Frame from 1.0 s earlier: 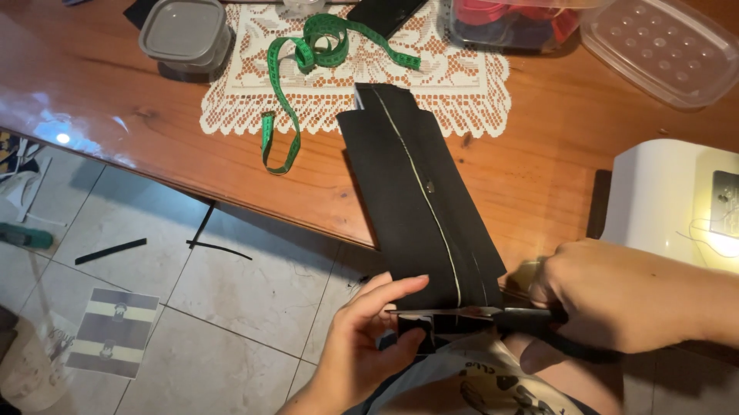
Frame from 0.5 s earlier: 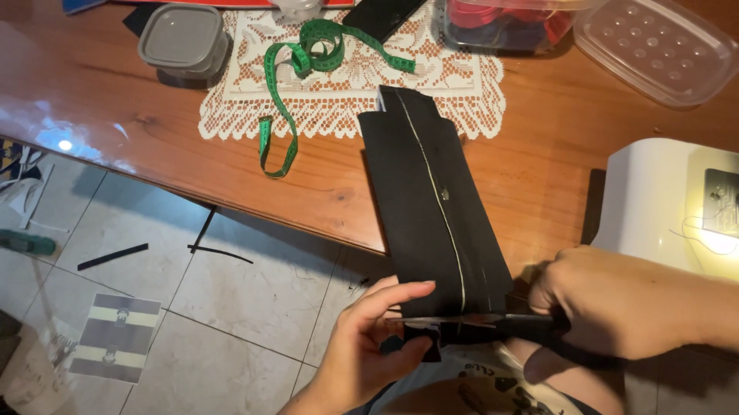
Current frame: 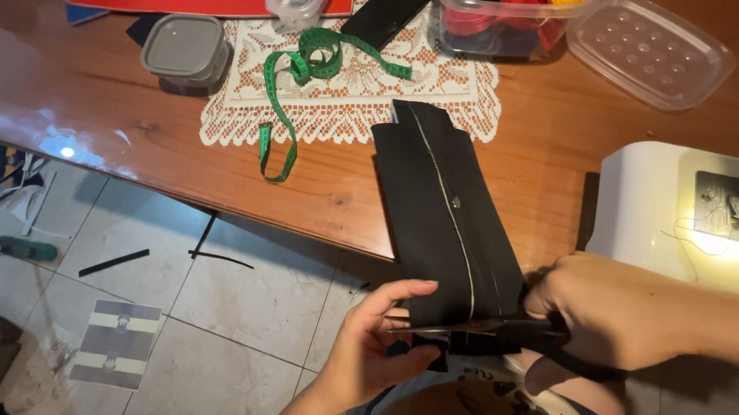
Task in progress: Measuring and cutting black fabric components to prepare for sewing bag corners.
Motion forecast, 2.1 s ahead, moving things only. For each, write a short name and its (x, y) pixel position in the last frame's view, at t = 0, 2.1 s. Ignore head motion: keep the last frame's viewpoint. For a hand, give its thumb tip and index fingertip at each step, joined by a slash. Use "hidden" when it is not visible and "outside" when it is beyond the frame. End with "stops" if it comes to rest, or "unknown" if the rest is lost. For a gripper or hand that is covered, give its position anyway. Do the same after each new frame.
black zippered fabric panel: (448, 226) (445, 192)
left hand: (439, 349)/(435, 288) (400, 315)/(407, 287)

